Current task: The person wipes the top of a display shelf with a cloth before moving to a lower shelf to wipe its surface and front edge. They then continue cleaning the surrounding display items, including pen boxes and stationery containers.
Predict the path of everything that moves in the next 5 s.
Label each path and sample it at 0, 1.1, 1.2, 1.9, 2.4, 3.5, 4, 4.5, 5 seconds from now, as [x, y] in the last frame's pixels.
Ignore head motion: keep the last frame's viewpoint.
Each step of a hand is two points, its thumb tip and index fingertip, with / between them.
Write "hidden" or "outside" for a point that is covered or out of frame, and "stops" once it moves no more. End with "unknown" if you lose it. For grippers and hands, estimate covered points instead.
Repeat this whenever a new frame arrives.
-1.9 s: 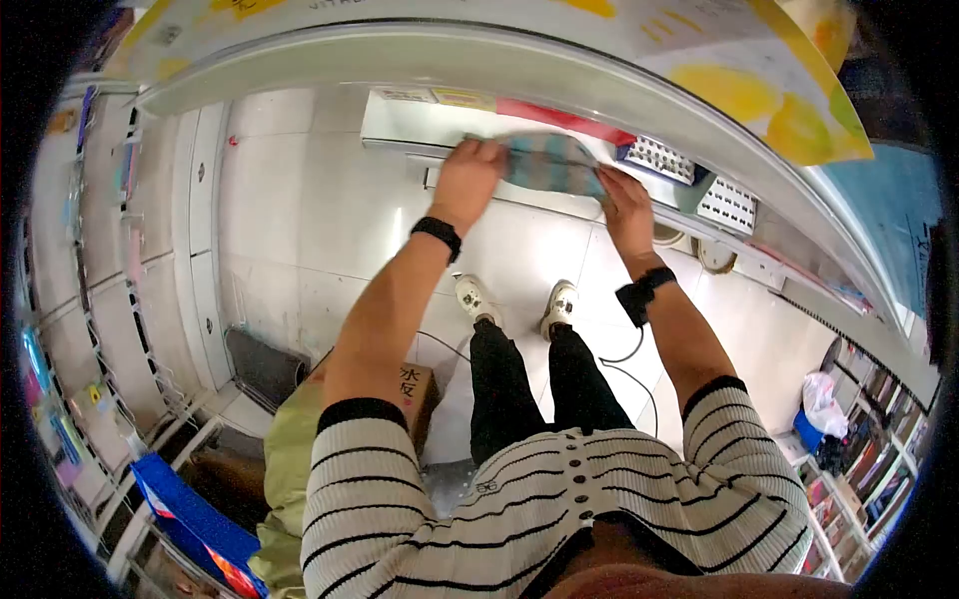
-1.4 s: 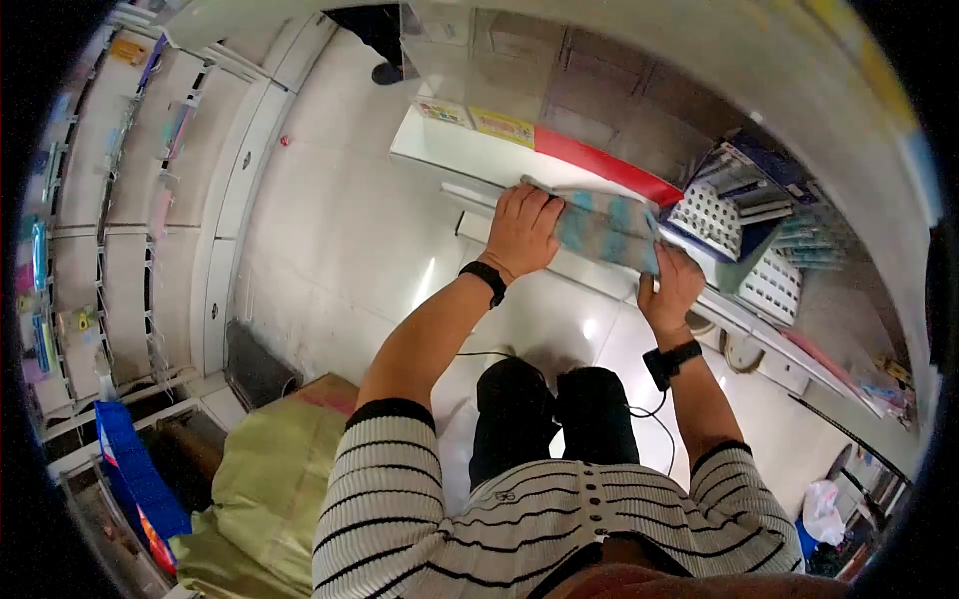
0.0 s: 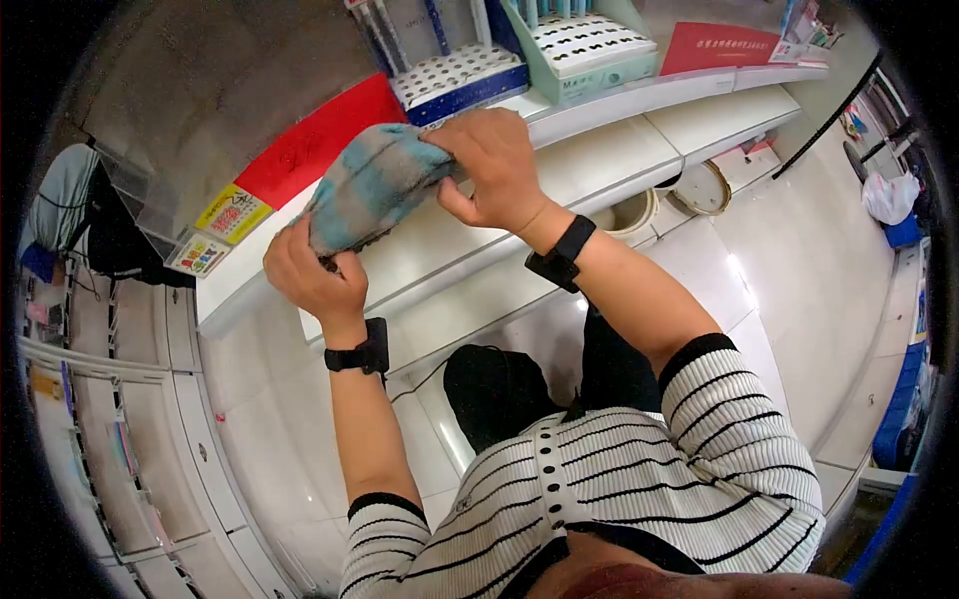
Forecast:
blue and gray striped cloth: [375, 183] [371, 185] [368, 186] [368, 185] [401, 259] [398, 262] [402, 260] [399, 264] [328, 334]
left hand: [331, 245]/[306, 215] [334, 248]/[305, 217] [333, 246]/[305, 217] [332, 245]/[305, 214] [360, 300]/[363, 272] [370, 290]/[370, 272] [373, 284]/[367, 270] [370, 287]/[363, 268] [320, 363]/[304, 346]
right hand: [446, 180]/[428, 142] [443, 174]/[424, 135] [445, 174]/[428, 135] [444, 172]/[422, 137] [459, 252]/[439, 233] [449, 255]/[430, 240] [443, 255]/[429, 236] [444, 256]/[432, 242] [368, 325]/[351, 325]

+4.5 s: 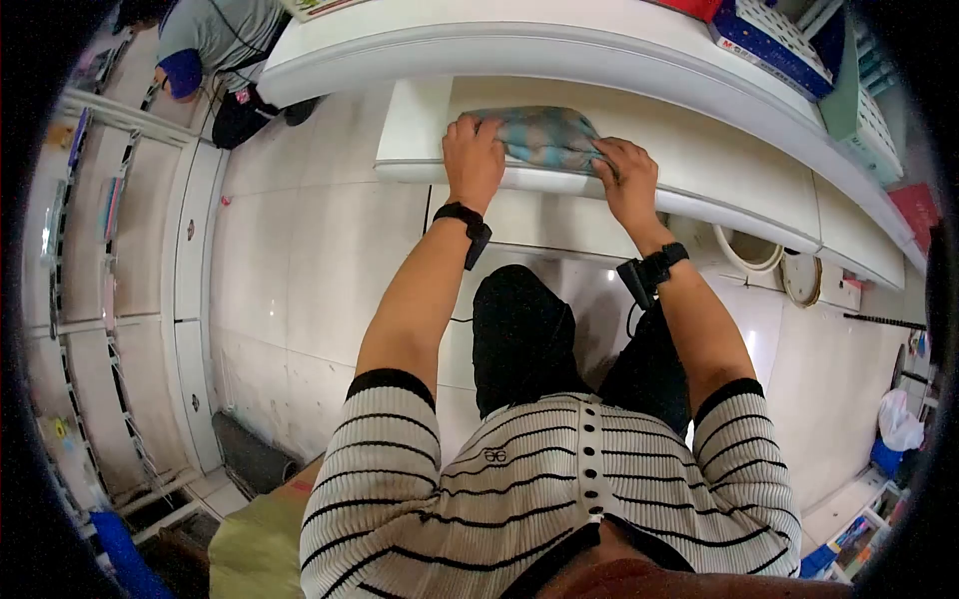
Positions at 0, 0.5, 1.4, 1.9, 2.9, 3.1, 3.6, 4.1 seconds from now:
blue and gray striped cloth: [542, 139] [410, 165] [551, 153] [551, 155] [673, 182] stops
left hand: [493, 143]/[498, 118] [375, 191]/[369, 165] [511, 162]/[511, 138] [507, 160]/[518, 134] [647, 194]/[648, 165] [648, 195]/[648, 165] [646, 196]/[644, 164] [643, 196]/[639, 163]
right hand: [596, 164]/[593, 142] [468, 182]/[447, 170] [596, 177]/[599, 149] [595, 181]/[595, 144] [704, 210]/[710, 184] [702, 209]/[710, 185] [703, 207]/[706, 187] [703, 205]/[702, 185]

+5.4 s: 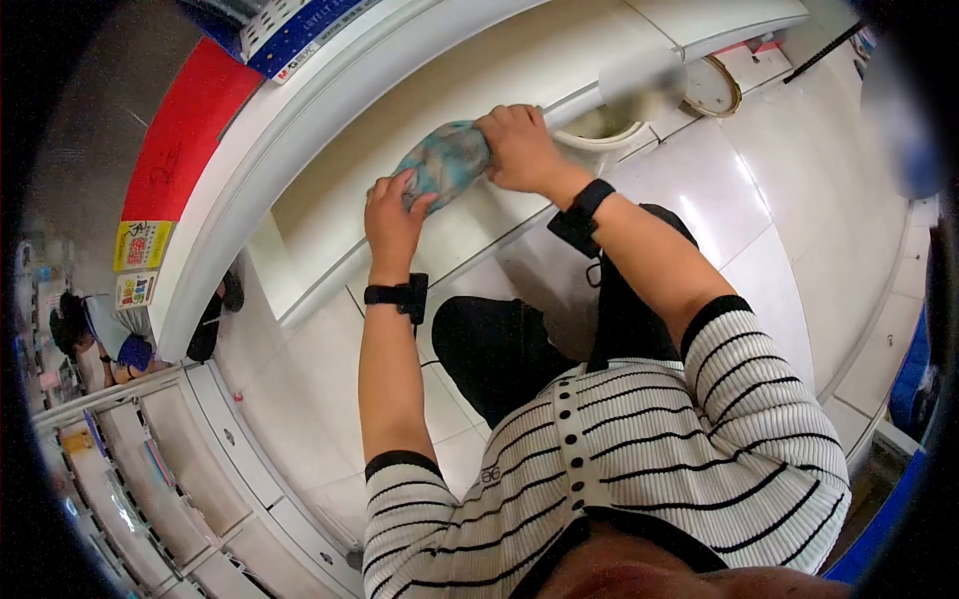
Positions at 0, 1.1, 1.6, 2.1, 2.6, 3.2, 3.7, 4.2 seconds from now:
blue and gray striped cloth: [445, 162] [413, 182] [464, 147] [398, 199] [325, 261] [359, 44] [332, 62] [331, 57]
left hand: [433, 195]/[408, 171] [404, 218]/[385, 195] [449, 184]/[432, 163] [384, 233]/[367, 213] [319, 288]/[300, 274] [279, 132]/[264, 93] [278, 143]/[248, 116] [293, 137]/[246, 108]
right hand: [491, 163]/[479, 131] [459, 184]/[441, 159] [513, 139]/[496, 120] [453, 183]/[427, 167] [369, 244]/[341, 238] [514, 31]/[459, 6] [464, 14]/outside [492, 3]/outside

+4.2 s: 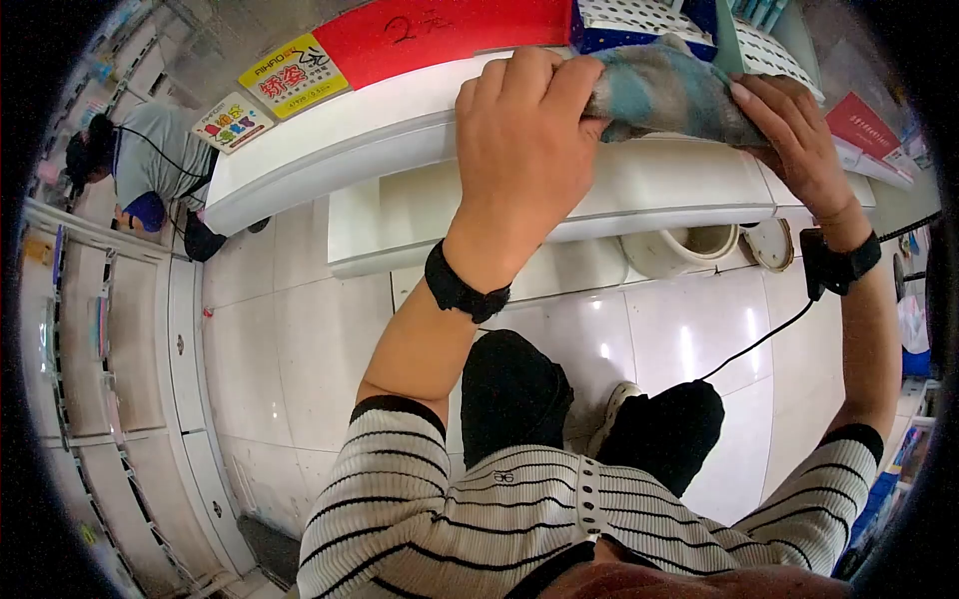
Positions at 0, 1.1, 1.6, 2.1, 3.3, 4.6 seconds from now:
blue and gray striped cloth: [667, 94] [410, 127] [274, 173] [325, 152] [605, 90] [608, 95]
left hand: [590, 118]/[600, 67] [340, 171]/[326, 123] [236, 205]/[216, 172] [265, 199]/[253, 162] [559, 105]/[533, 55] [569, 107]/[541, 56]
right hand: [751, 140]/[729, 84] [525, 148]/[472, 98] [343, 170]/[295, 148] [420, 159]/[366, 124] [670, 113]/[675, 86] [667, 115]/[676, 73]

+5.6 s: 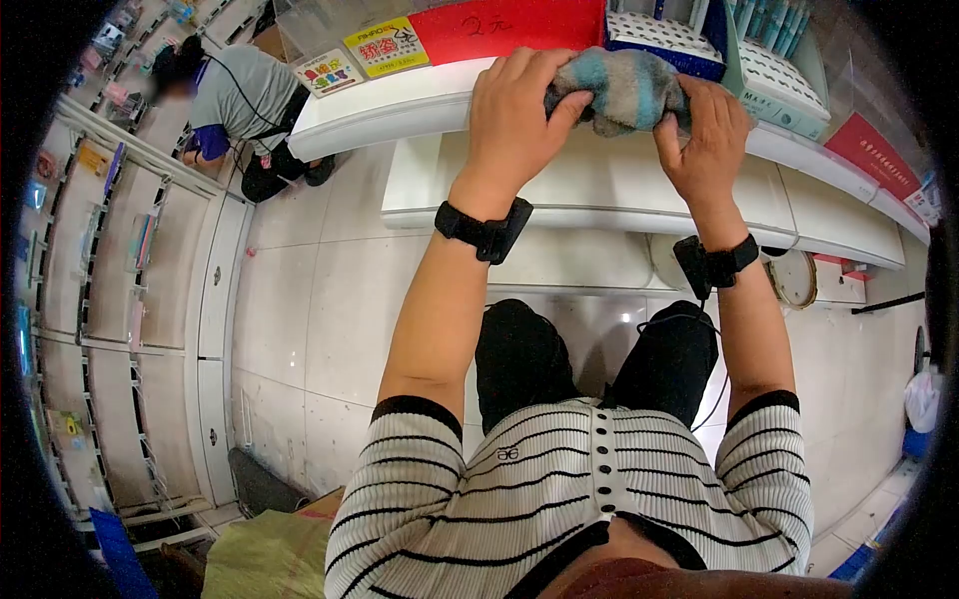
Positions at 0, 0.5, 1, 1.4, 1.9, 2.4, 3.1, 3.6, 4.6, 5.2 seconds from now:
blue and gray striped cloth: [622, 90] [621, 91] [619, 91] [618, 90] [634, 91] [682, 108] [811, 161] [667, 124] [648, 77] [648, 77]
left hand: [585, 97]/[572, 58] [586, 98]/[571, 58] [587, 97]/[570, 57] [583, 97]/[570, 56] [567, 102]/[566, 62] [587, 114]/[625, 80] [778, 159]/[807, 159] [591, 127]/[643, 107] [594, 97]/[585, 59] [591, 99]/[584, 60]

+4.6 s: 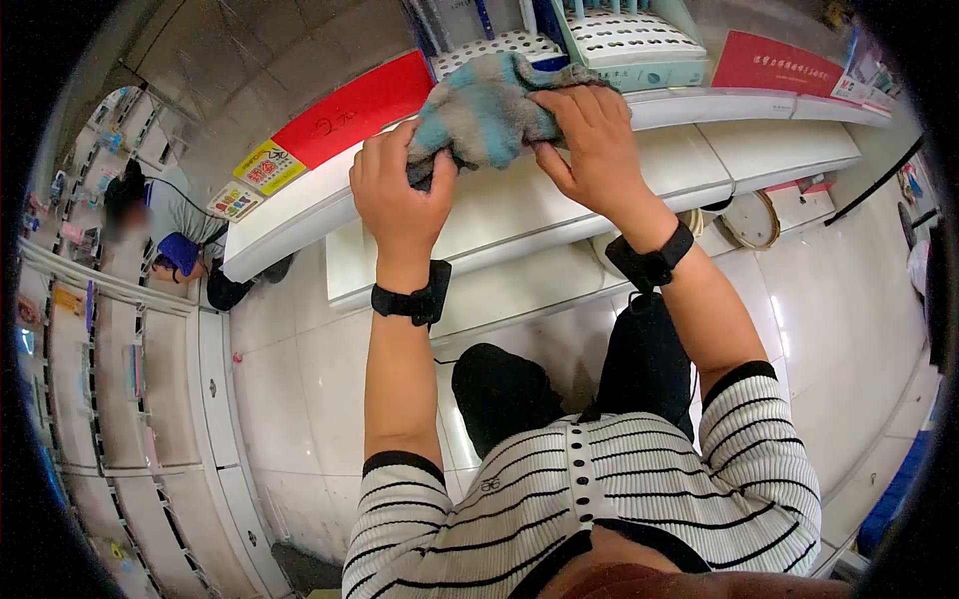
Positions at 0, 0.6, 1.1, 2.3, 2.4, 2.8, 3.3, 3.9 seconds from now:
blue and gray striped cloth: [482, 111] [484, 110] [489, 110] [688, 124] [667, 125] [683, 128] [617, 135] [551, 155]
left hand: [441, 153]/[417, 123] [440, 155]/[418, 123] [439, 154]/[416, 124] [652, 159]/[665, 126] [629, 160]/[643, 126] [644, 164]/[660, 135] [556, 172]/[570, 139] [473, 131]/[481, 100]
right hand: [542, 145]/[535, 98] [541, 146]/[539, 100] [541, 146]/[538, 100] [724, 126]/[739, 111] [705, 121]/[719, 105] [720, 127]/[731, 110] [660, 132]/[671, 109] [728, 113]/[745, 98]

